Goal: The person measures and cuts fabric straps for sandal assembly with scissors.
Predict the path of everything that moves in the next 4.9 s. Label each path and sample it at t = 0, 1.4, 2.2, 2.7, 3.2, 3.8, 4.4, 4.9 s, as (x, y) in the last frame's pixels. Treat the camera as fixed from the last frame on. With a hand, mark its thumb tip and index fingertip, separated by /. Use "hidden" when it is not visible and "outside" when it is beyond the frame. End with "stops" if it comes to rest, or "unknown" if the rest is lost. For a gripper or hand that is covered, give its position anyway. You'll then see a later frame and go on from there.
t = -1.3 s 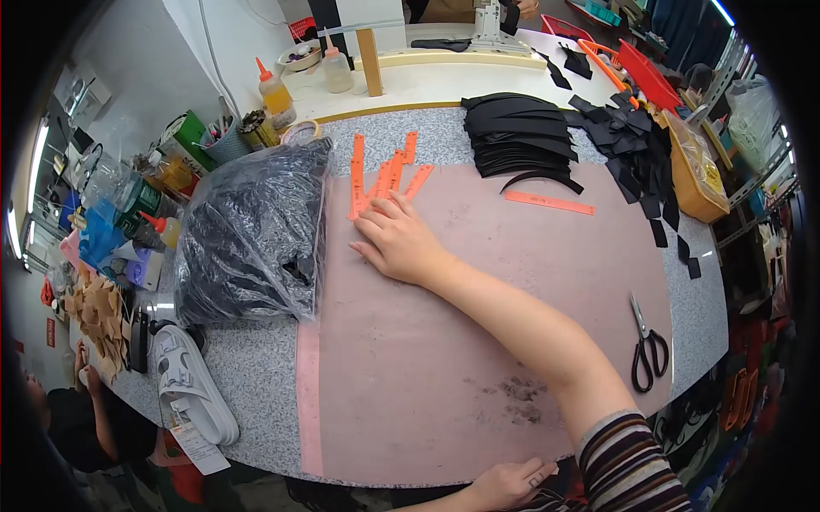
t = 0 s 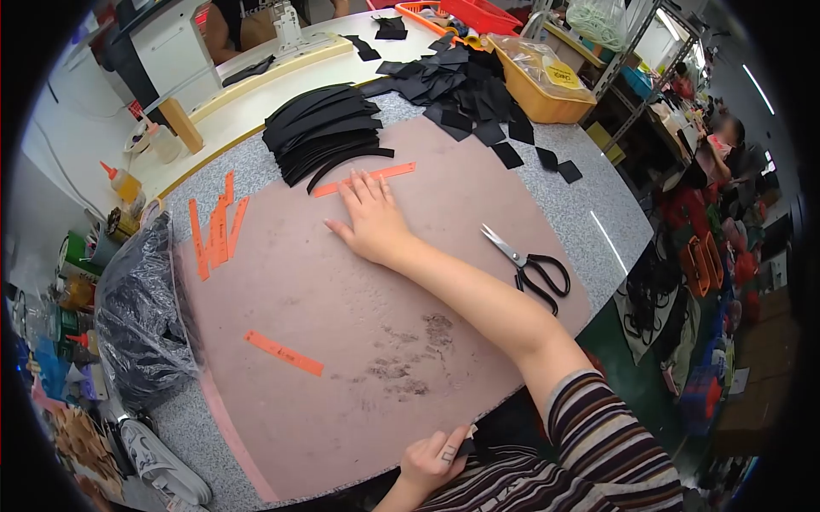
long orange template strip: (284, 353) (404, 395) stops
short orange template strip with slanted end: (237, 227) (237, 227) (239, 233) (239, 244) (240, 250) (284, 314) (345, 330) (345, 330)
right hand: (332, 221)/(343, 182) (412, 409)/(400, 394) (234, 299)/(239, 263) (240, 293)/(240, 270) (238, 298)/(236, 269) (272, 366)/(268, 319) (454, 314)/(443, 294) (457, 384)/(452, 362)

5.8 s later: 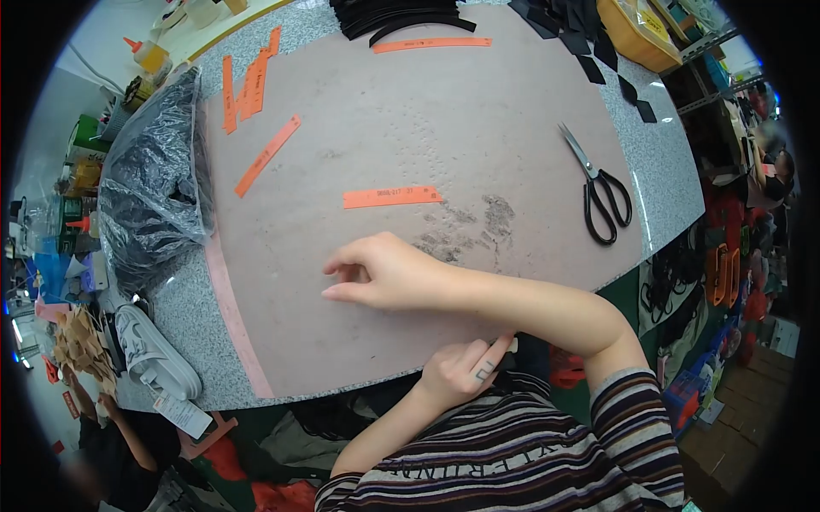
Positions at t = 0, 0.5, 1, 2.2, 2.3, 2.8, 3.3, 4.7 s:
right hand: (331, 298)/(329, 269) (357, 251)/(351, 220) (377, 240)/(356, 195) (371, 238)/(358, 197) stops

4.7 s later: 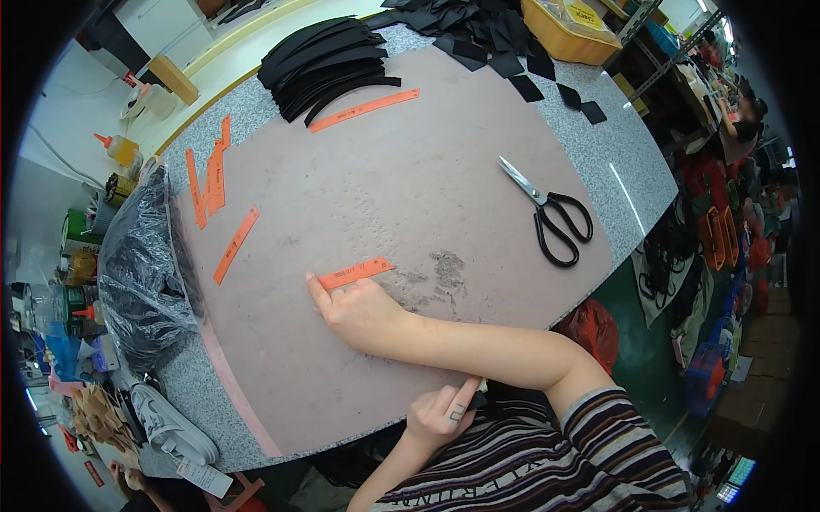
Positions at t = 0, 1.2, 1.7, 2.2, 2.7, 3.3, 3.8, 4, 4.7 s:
long orange template strip: (236, 246) (236, 246) (236, 246) (236, 246) (236, 246) (236, 246) (258, 283) (330, 325) (347, 325)
short orange template strip with slanted end: (352, 273) (355, 273) (358, 271) (356, 272) (355, 273) (301, 224) (261, 187) stops
right hand: (333, 310)/(317, 277) (326, 311)/(317, 278) (326, 312)/(315, 278) (326, 310)/(315, 277) (323, 307)/(323, 294) (227, 198)/(228, 182) (273, 326)/(253, 289) (357, 354)/(330, 333) (349, 356)/(360, 322)

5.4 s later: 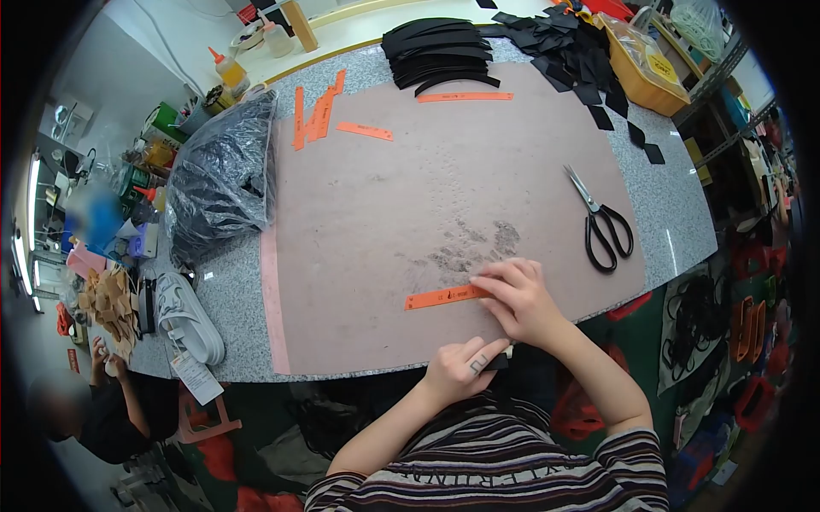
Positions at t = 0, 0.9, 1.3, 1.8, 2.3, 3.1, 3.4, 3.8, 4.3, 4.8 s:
long orange template strip: (452, 294) (480, 320) stops
short orange template strip with slanted end: (365, 131) (365, 131) (365, 131) (365, 131) (365, 131) (362, 146) (362, 153) (360, 157) (364, 157) (363, 187)
light grey sandal with paper tag: (188, 319) (188, 319) (188, 319) (188, 319) (188, 319) (184, 319) (190, 323) (202, 304) (222, 292) (250, 286)
black webbing strap: (497, 364) (503, 360) (497, 361) (495, 361) (398, 367) (204, 365) (218, 382) (229, 399) (236, 402) (245, 392)
left hand: (494, 363)/(508, 340) (501, 364)/(507, 345) (499, 358)/(513, 341) (498, 360)/(511, 342) (406, 362)/(401, 336) (211, 342)/(186, 355) (222, 359)/(190, 367) (230, 373)/(195, 379) (239, 377)/(203, 379) (267, 368)/(217, 357)
right hand: (488, 305)/(480, 282) (517, 326)/(508, 313) (519, 325)/(513, 313) (512, 296)/(513, 293) (398, 156)/(397, 134) (385, 148)/(392, 141) (387, 154)/(392, 147) (387, 156)/(392, 150) (389, 159)/(395, 150) (391, 181)/(398, 180)

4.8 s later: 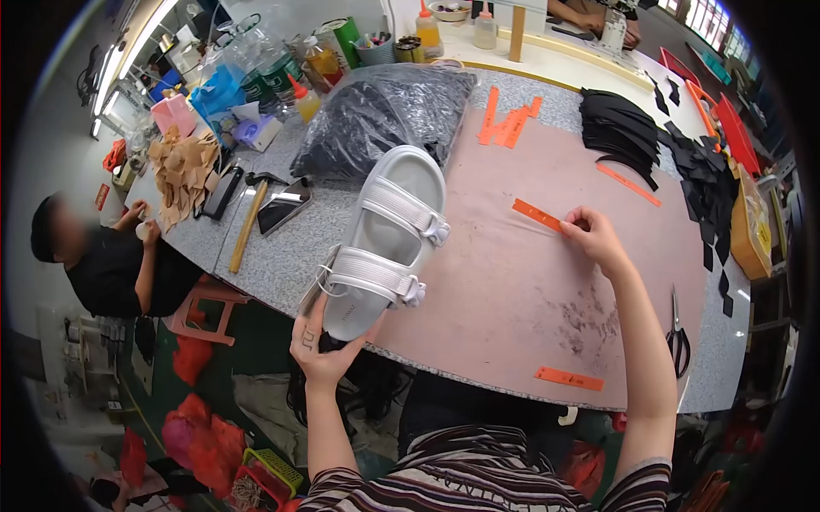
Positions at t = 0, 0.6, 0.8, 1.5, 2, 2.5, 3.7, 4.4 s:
short orange template strip with slanted end: (541, 216) (530, 300) (524, 311) (513, 320) (517, 319) (517, 318) hidden hidden
light grey sandal with paper tag: (387, 241) (398, 246) (397, 258) (396, 259) (393, 262) (393, 263) stops
black webbing strap: (329, 342) (343, 337) (349, 334) (354, 331) (357, 333) (359, 337) (359, 499) hidden
left hand: (364, 329)/(322, 293) (382, 329)/(344, 291) (382, 328)/(352, 293) (387, 328)/(346, 291) (388, 331)/(343, 295) (390, 330)/(336, 299) outside (284, 488)/(285, 485)
right hand: (564, 225)/(567, 227) (554, 311)/(555, 312) (549, 321)/(551, 322) (538, 328)/(543, 326) (543, 327)/(548, 327) (544, 324)/(550, 325) (520, 278)/(519, 273) (393, 382)/(406, 383)

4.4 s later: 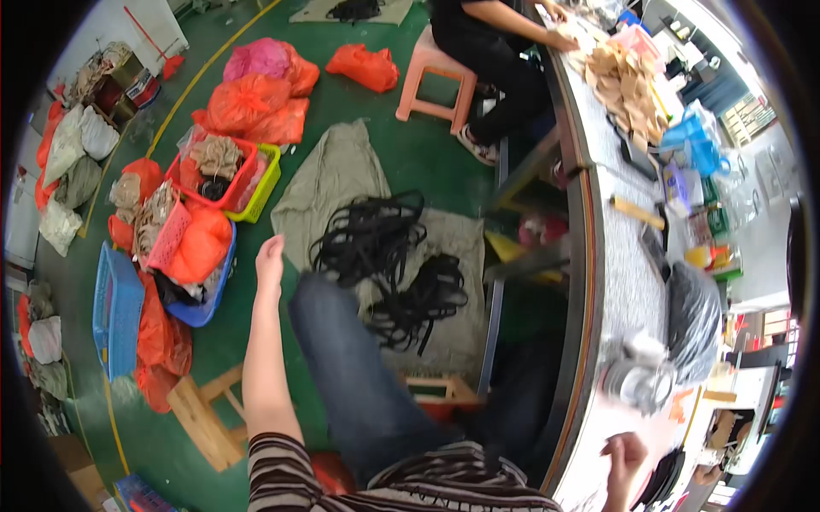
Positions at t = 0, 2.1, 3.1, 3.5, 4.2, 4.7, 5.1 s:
woven sack with small pile of black straps: (352, 9) (352, 9) (352, 9) (367, 17) (356, 18) (341, 26) (326, 33)
frayed woven sack with large pile of black straps: hidden (454, 2) (454, 2) (449, 9) outside outside outside
left hand: (279, 240)/(281, 238) (275, 12)/(274, 15) (393, 13)/(393, 13) (381, 23)/(384, 23) (343, 8)/(343, 9) (306, 6)/(305, 8) (276, 11)/(276, 13)
right hand: (615, 438)/(609, 444) outside (452, 23)/(453, 26) (457, 34)/(461, 35) (409, 13)/(415, 17) (367, 9)/(374, 12) (324, 10)/(331, 14)

